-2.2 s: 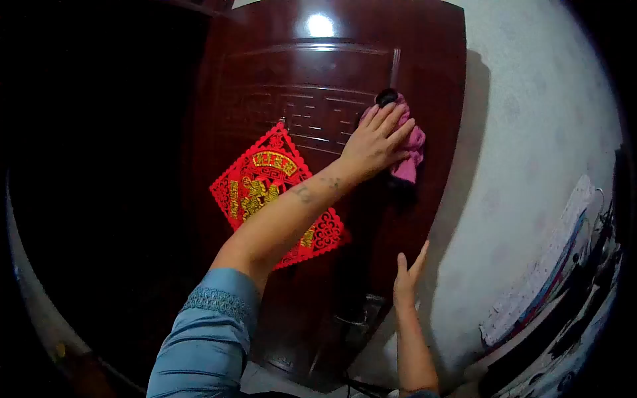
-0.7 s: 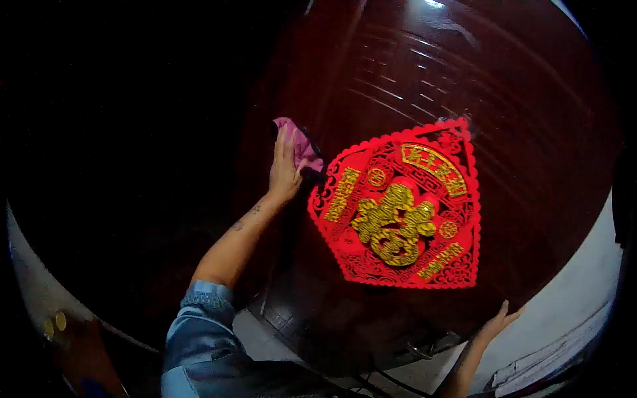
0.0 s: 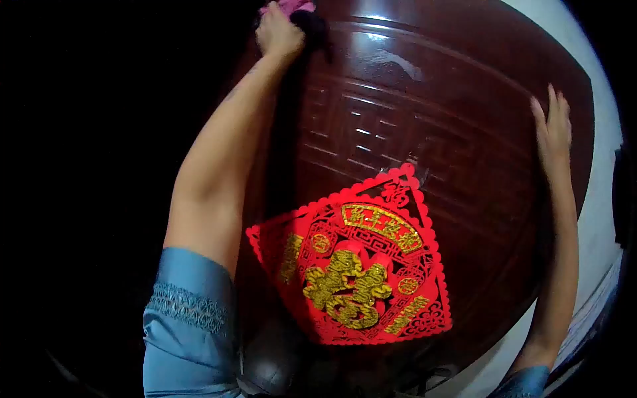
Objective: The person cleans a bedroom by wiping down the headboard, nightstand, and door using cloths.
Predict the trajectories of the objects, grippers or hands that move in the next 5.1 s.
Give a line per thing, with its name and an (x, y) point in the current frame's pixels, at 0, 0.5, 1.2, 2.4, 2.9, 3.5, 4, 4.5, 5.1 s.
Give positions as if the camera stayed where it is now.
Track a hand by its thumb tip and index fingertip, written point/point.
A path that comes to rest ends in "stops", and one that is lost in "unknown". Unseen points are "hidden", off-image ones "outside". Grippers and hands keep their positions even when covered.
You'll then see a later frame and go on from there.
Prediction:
pink and dark gray cloth: (297, 12) (380, 22) (531, 12) (469, 306) (425, 375) (397, 390) (286, 359) (377, 366) (233, 261)
left hand: (297, 26)/(278, 2) (339, 35)/(327, 10) (322, 92)/(314, 59) (267, 279)/(271, 264) (287, 393)/(294, 388) outside (299, 363)/(304, 359) (366, 384)/(380, 369) (252, 279)/(249, 283)
right hand: (536, 106)/(549, 88) (378, 40)/(371, 13) (506, 1)/(519, 1) (450, 329)/(458, 318) (429, 385)/(426, 380) (410, 385)/(410, 377) (440, 394)/(453, 379) (477, 364)/(499, 347) (472, 360)/(496, 344)

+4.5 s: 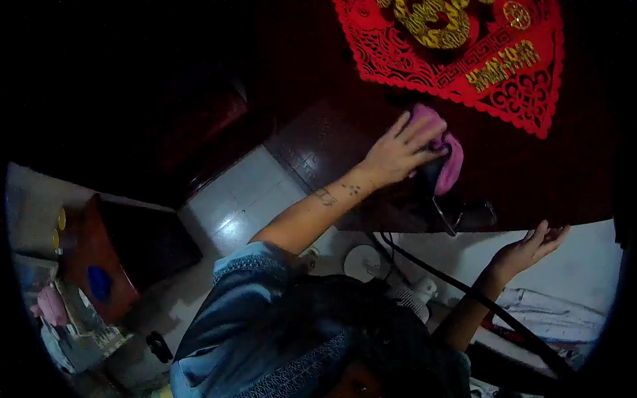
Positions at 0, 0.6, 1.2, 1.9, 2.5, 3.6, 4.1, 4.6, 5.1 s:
pink and dark gray cloth: (436, 147) outside (268, 49) (260, 86) (332, 59) (432, 187) (377, 192) (340, 196) (365, 153)
left hand: (413, 169)/(440, 152) outside/(296, 7) (286, 48)/(270, 52) (269, 77)/(264, 86) (336, 88)/(334, 74) (416, 210)/(425, 208) unknown
right hand: (547, 222)/(565, 225) (543, 213)/(565, 218) (544, 212)/(564, 228) (544, 213)/(563, 230) (535, 213)/(556, 222) (476, 208)/(483, 201) unknown

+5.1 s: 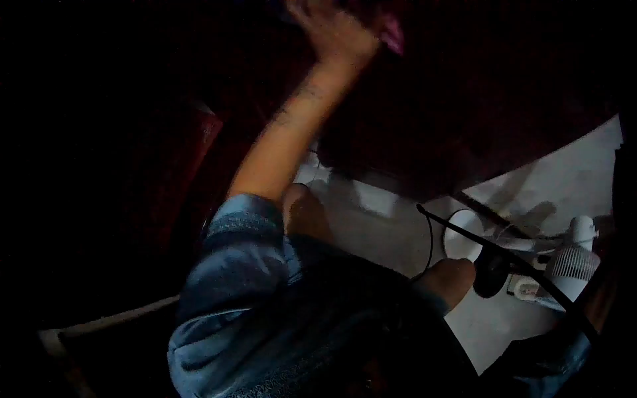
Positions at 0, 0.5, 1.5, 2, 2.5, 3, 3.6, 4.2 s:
pink and dark gray cloth: (383, 28) (289, 26) (415, 208) (225, 116) (422, 49) (504, 30) hidden hidden
dark red wooden door: (438, 75) (438, 75) (438, 75) (438, 75) (438, 75) (438, 75) (438, 75) outside
left hand: (389, 17)/outside (288, 35)/(259, 17) (307, 167)/(323, 165) (226, 117)/(241, 112) (417, 78)/(414, 49) unknown

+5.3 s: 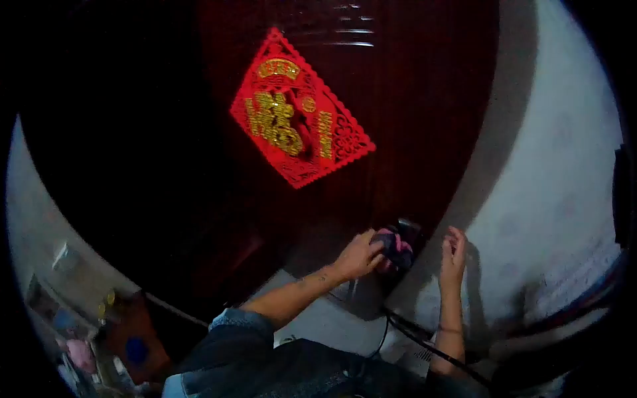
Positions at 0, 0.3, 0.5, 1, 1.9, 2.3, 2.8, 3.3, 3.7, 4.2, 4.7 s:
pink and dark gray cloth: (392, 250) (392, 265) (402, 258) (605, 147) (616, 205) hidden (307, 381) (448, 214) (439, 115) outside outside
dark red wooden door: (343, 139) (343, 118) (348, 107) (396, 38) (284, 137) (318, 217) (282, 202) (245, 32) stops
left hand: (379, 257)/(379, 247) (379, 271)/(381, 260) (390, 266)/(394, 248) (600, 172)/(605, 158) unknown
right hand: (443, 242)/(446, 230) (460, 227)/(459, 213) (455, 238)/(456, 225) (488, 291)/(510, 256) (522, 290)/(533, 270) (525, 260)/(525, 248) (526, 247)/(524, 244) (495, 226)/(482, 211) (455, 140)/(430, 115) outside outside

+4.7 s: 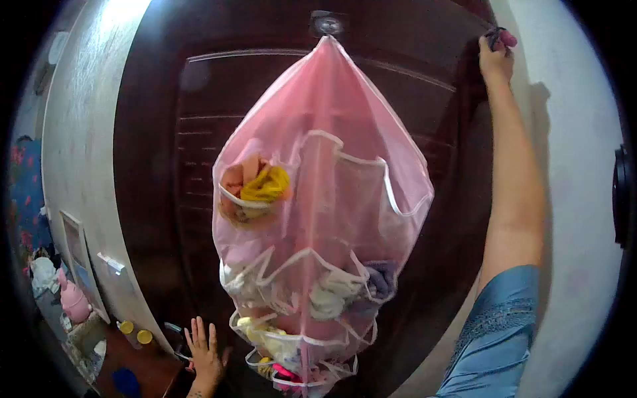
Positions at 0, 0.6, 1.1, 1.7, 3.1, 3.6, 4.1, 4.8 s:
pink and dark gray cloth: (500, 40) (492, 10) (478, 6) (459, 2) outside (179, 51) (168, 166) (210, 86)
left hand: (228, 352)/(212, 326) (238, 357)/(218, 332) (236, 356)/(218, 332) (210, 346)/(175, 319) (200, 358)/(188, 328) (191, 348)/(179, 320) (189, 353)/(181, 337) (185, 380)/(180, 367)
right hand: (479, 39)/(500, 41) (498, 24)/(501, 20) outside (463, 10)/(474, 15) outside (181, 39)/(163, 21) (184, 190)/(155, 176) (224, 95)/(205, 63)

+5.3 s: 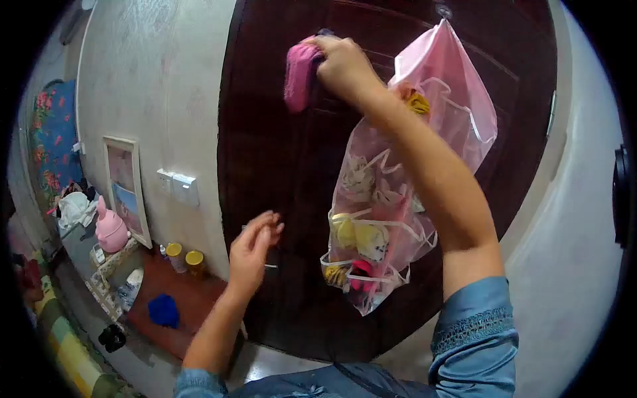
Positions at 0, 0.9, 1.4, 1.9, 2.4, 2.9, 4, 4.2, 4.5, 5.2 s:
pink and dark gray cloth: (304, 70) outside (520, 64) (475, 58) (476, 51) hidden (436, 303) (444, 267) (470, 219) (293, 264)
pink mesh pocket organizer: (400, 174) (400, 174) (400, 174) (400, 174) (400, 174) (400, 174) (400, 174) (400, 174) (400, 174) (392, 208)
left hand: (266, 233)/(270, 216) (398, 9)/outside (527, 91)/(525, 75) (485, 74)/(480, 47) (489, 72)/(480, 55) (537, 156)/(542, 137) (428, 308)/(438, 303) (438, 281)/(445, 273) (470, 222)/(472, 204) (303, 282)/(307, 274)
right hand: (325, 61)/(308, 44) (514, 212)/(522, 183) (528, 235)/(529, 218) (526, 238)/(522, 229) (527, 251)/(522, 246) (525, 264)/(519, 260) (515, 305)/(509, 305) (510, 304)/(504, 304) (500, 301)/(493, 299) (376, 284)/(393, 268)

